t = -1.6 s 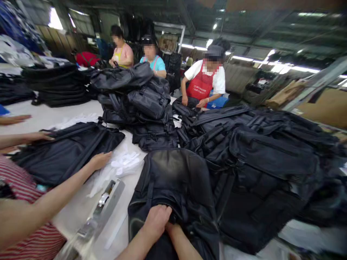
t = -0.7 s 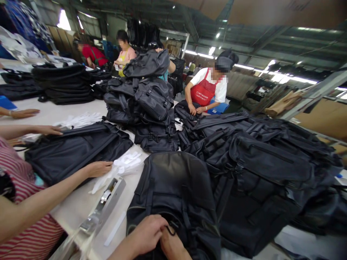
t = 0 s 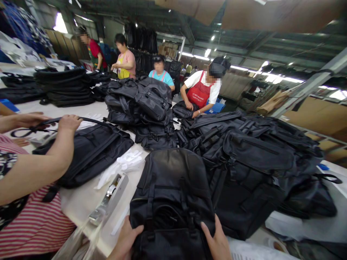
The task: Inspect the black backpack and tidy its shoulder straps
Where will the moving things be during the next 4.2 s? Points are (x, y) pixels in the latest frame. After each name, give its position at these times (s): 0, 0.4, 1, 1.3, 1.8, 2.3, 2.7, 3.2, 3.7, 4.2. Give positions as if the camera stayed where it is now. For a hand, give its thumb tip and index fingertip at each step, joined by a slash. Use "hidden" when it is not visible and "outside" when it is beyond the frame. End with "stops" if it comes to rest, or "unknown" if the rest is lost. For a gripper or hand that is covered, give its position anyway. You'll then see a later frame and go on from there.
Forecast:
black backpack: (172, 206) (166, 211) (164, 207) (165, 207) (167, 207) (167, 212) (167, 212) (166, 209) (165, 212) (166, 209)
left hand: (141, 224)/(136, 215) (121, 223)/(124, 203) (144, 221)/(151, 213) (146, 214)/(151, 216) (148, 213)/(148, 218) (125, 248)/(126, 243) (121, 234)/(128, 233) (120, 237)/(134, 218) (128, 231)/(133, 239) (158, 243)/(167, 229)
right hand: (207, 222)/(215, 212) (205, 232)/(207, 215) (167, 227)/(161, 217) (170, 225)/(160, 222) (155, 243)/(152, 241) (156, 226)/(153, 220) (154, 229)/(150, 227) (153, 235)/(154, 241) (199, 250)/(193, 249) outside

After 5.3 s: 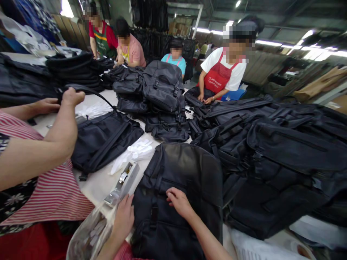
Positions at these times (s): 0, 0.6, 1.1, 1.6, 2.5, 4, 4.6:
left hand: (131, 205)/(135, 196) (156, 219)/(157, 214) (155, 214)/(151, 216) (154, 210)/(152, 214) outside/(209, 250) (179, 259)/(194, 236) (159, 246)/(172, 229)
right hand: (169, 194)/(167, 196) (161, 171)/(160, 174) (164, 165)/(164, 169) (166, 163)/(167, 166) (190, 183)/(189, 176) (189, 168)/(189, 164) (164, 165)/(167, 163)

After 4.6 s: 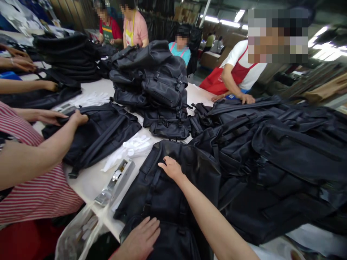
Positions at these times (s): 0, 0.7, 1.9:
black backpack: (169, 201) (171, 199) (170, 188)
left hand: (151, 250)/(166, 233) (144, 257)/(161, 232) (173, 217)/(180, 208)
right hand: (161, 164)/(164, 162) (163, 161)/(162, 164) (171, 168)/(170, 164)

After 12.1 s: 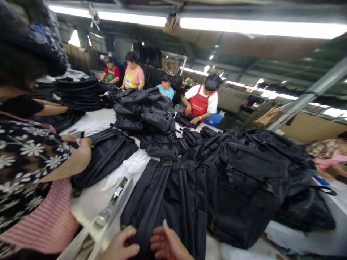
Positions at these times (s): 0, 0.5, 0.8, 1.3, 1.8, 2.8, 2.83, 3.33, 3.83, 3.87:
left hand: (138, 253)/(140, 247) outside/(138, 234) (132, 236)/(143, 214) (147, 218)/(145, 219) (144, 224)/(142, 227) (145, 214)/(148, 217) (146, 212)/(148, 215) (142, 211)/(142, 215) (144, 210)/(144, 210) (144, 210)/(144, 210)
right hand: (163, 218)/(148, 234) (158, 218)/(154, 221) (169, 206)/(167, 208) (177, 185)/(174, 185) (153, 200)/(154, 195) (162, 203)/(161, 203) (162, 200)/(161, 201) (150, 213)/(147, 213) (146, 214)/(143, 212) (147, 213)/(143, 211)

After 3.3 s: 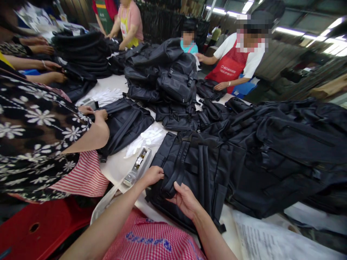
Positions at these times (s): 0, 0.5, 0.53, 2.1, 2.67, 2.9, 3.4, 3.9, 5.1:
left hand: (162, 177)/(163, 180) (163, 176)/(164, 176) (164, 176)/(164, 176) (166, 170)/(164, 174) (159, 176)/(157, 175) (156, 186)/(151, 194) (159, 190)/(160, 190) (162, 192)/(171, 190) (158, 174)/(161, 177)
right hand: (173, 182)/(169, 181) (169, 182)/(165, 180) (170, 182)/(165, 179) (158, 190)/(159, 182) (161, 186)/(161, 183) (168, 181)/(168, 184) (179, 178)/(176, 178) (187, 178)/(180, 178) (194, 194)/(194, 190)

